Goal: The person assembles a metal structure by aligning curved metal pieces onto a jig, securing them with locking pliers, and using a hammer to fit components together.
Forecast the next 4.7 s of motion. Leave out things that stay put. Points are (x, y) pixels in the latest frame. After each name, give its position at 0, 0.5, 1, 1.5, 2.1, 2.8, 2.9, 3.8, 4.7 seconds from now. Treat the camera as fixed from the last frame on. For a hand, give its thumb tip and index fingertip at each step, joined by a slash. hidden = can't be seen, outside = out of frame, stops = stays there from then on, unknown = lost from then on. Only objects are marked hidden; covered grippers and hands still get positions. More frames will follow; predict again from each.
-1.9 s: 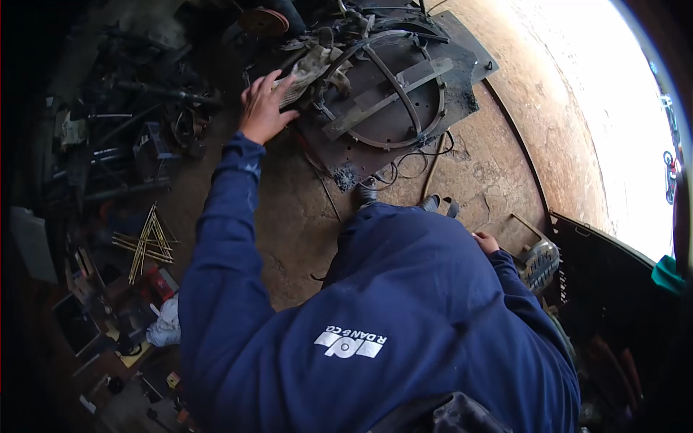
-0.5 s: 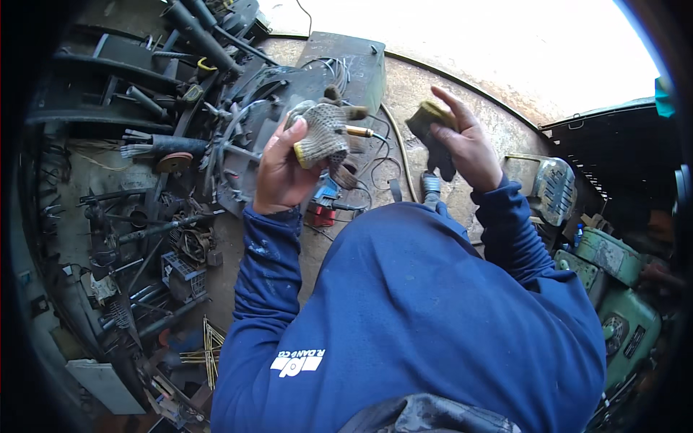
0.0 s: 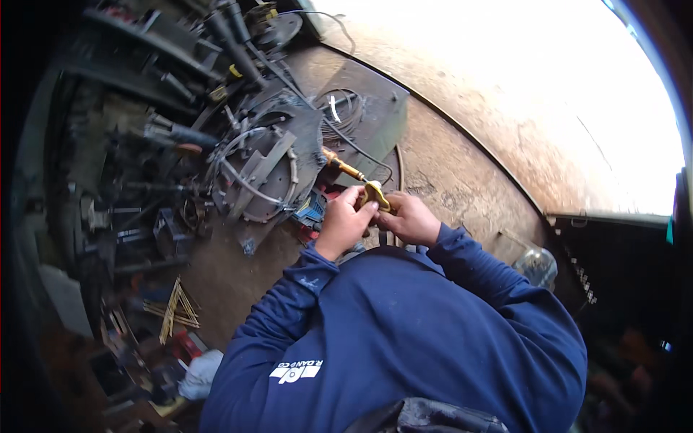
left hand: (374, 203)/(373, 192) (371, 211)/(367, 205) (361, 205)/(358, 191) (327, 178)/(334, 169) (318, 196)/(336, 179) (343, 162)/(331, 125) (332, 169)/(310, 132) (366, 177)/(367, 166) (398, 227)/(390, 214)
right hand: (372, 218)/(379, 213) (373, 195)/(369, 202) (358, 182)/(355, 179) (343, 219)/(350, 219) (333, 245)/(334, 239) (349, 218)/(342, 208) (345, 209)/(341, 199) (320, 243)/(329, 232) (360, 220)/(357, 204)

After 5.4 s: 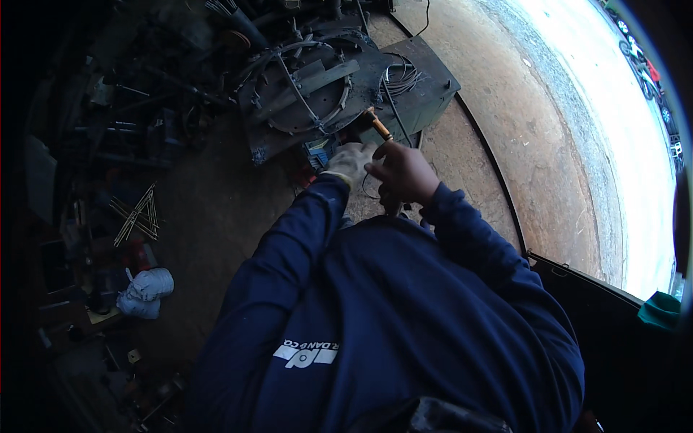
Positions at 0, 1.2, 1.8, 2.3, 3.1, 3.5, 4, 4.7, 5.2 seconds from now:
left hand: (377, 159)/(366, 153) (390, 166)/(392, 173) (387, 150)/(391, 151) (440, 190)/(428, 181) (458, 200)/(451, 195) (448, 159)/(441, 146) (409, 168)/(404, 160) (401, 155)/(398, 145) (417, 154)/(410, 148)
right hand: (372, 166)/(378, 160) (399, 157)/(402, 145) (393, 183)/(392, 180) (458, 128)/(424, 109) (478, 110)/(441, 86) (406, 125)/(406, 104) (370, 160)/(367, 146) (391, 123)/(391, 120) (361, 164)/(362, 142)

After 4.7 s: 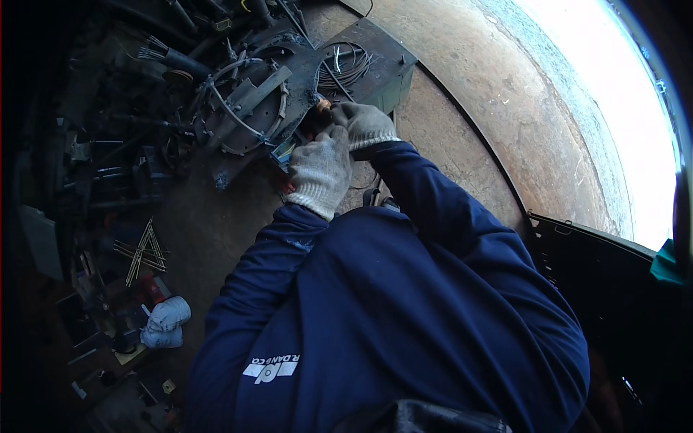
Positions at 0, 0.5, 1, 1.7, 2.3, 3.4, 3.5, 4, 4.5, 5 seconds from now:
left hand: (344, 152)/(338, 142) (362, 146)/(354, 142) (383, 171)/(378, 163) (249, 209)/(240, 194) (194, 240)/(184, 227) (226, 154)/(230, 153) (234, 141)/(239, 141) (273, 114)/(278, 109) (285, 118)/(289, 115) (282, 112)/(284, 112)
right hand: (333, 119)/(335, 115) (314, 168)/(311, 145) (308, 154)/(305, 140) (271, 86)/(223, 97) (159, 176)/(147, 173) (222, 143)/(223, 148) (220, 154)/(223, 159) (218, 162)/(221, 164) stops

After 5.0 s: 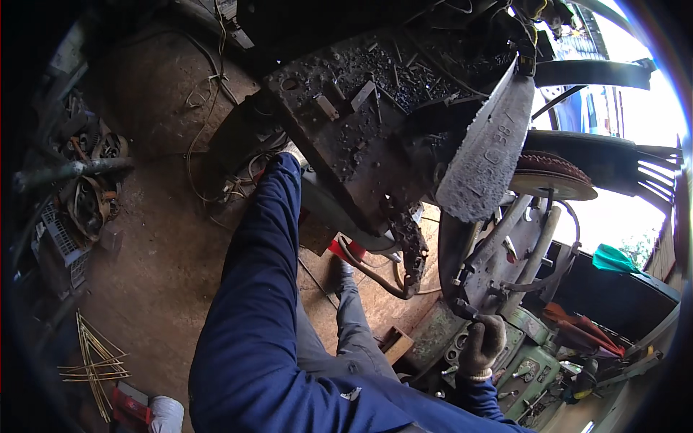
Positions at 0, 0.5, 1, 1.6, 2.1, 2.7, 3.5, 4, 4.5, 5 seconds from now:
left hand: (316, 145)/(311, 143) (273, 221)/(266, 222) (400, 354)/(391, 328) (412, 360)/(402, 340) (437, 345)/(426, 329) (472, 307)/(460, 295) (556, 274)/(559, 267) (532, 272)/(530, 271) stops
right hand: (477, 323)/(476, 320) (471, 330)/(473, 321) (401, 379)/(394, 366) (425, 400)/(421, 390) (463, 377)/(457, 369) (516, 331)/(506, 328) (523, 220)/(512, 216) (485, 136)/(475, 130) (462, 151)/(450, 138) (457, 158)/(449, 146)

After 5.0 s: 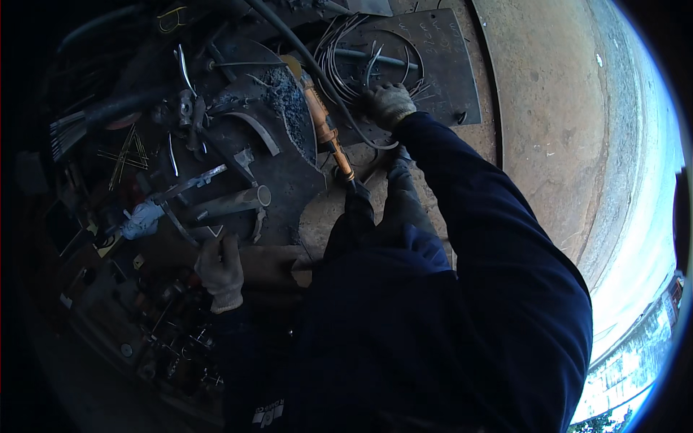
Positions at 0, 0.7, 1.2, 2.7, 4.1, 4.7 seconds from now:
thin curved metal rod: hidden hidden hidden (353, 91) (413, 158) (461, 83)
left hand: (233, 235)/(228, 235) (230, 234)/(226, 232) (232, 235)/(227, 233) (237, 234)/(230, 230) (233, 224)/(224, 218) (238, 227)/(231, 221)
right hand: (367, 111)/(370, 96) (405, 114)/(396, 99) (362, 108)/(365, 93) (342, 96)/(344, 93) (438, 128)/(420, 133) (469, 60)/(462, 46)

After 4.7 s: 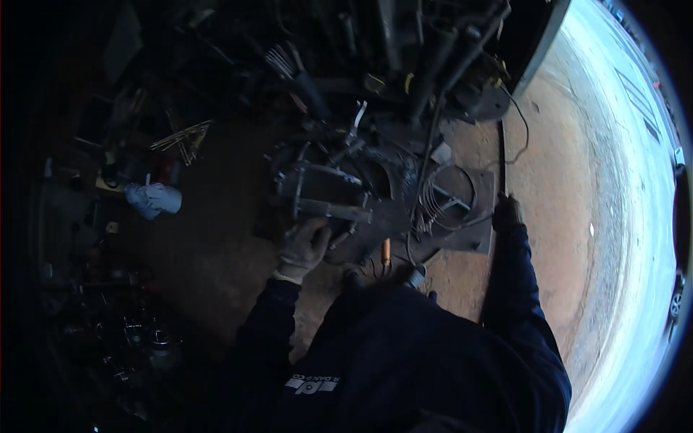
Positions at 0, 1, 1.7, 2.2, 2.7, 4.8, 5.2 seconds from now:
thin curved metal rod: (482, 218) (442, 278) (329, 178) (297, 179) hidden hidden hidden
left hand: (324, 233)/(321, 226) (319, 244)/(318, 235) (260, 297)/(262, 293) (258, 337)/(258, 331) (195, 257)/(198, 255) (142, 22)/(145, 18) outside
right hand: (491, 203)/(489, 194) (444, 275)/(431, 244) (324, 193)/(320, 179) (294, 198)/(296, 174) (183, 211)/(185, 197) (171, 63)/(172, 56) (172, 58)/(173, 56)

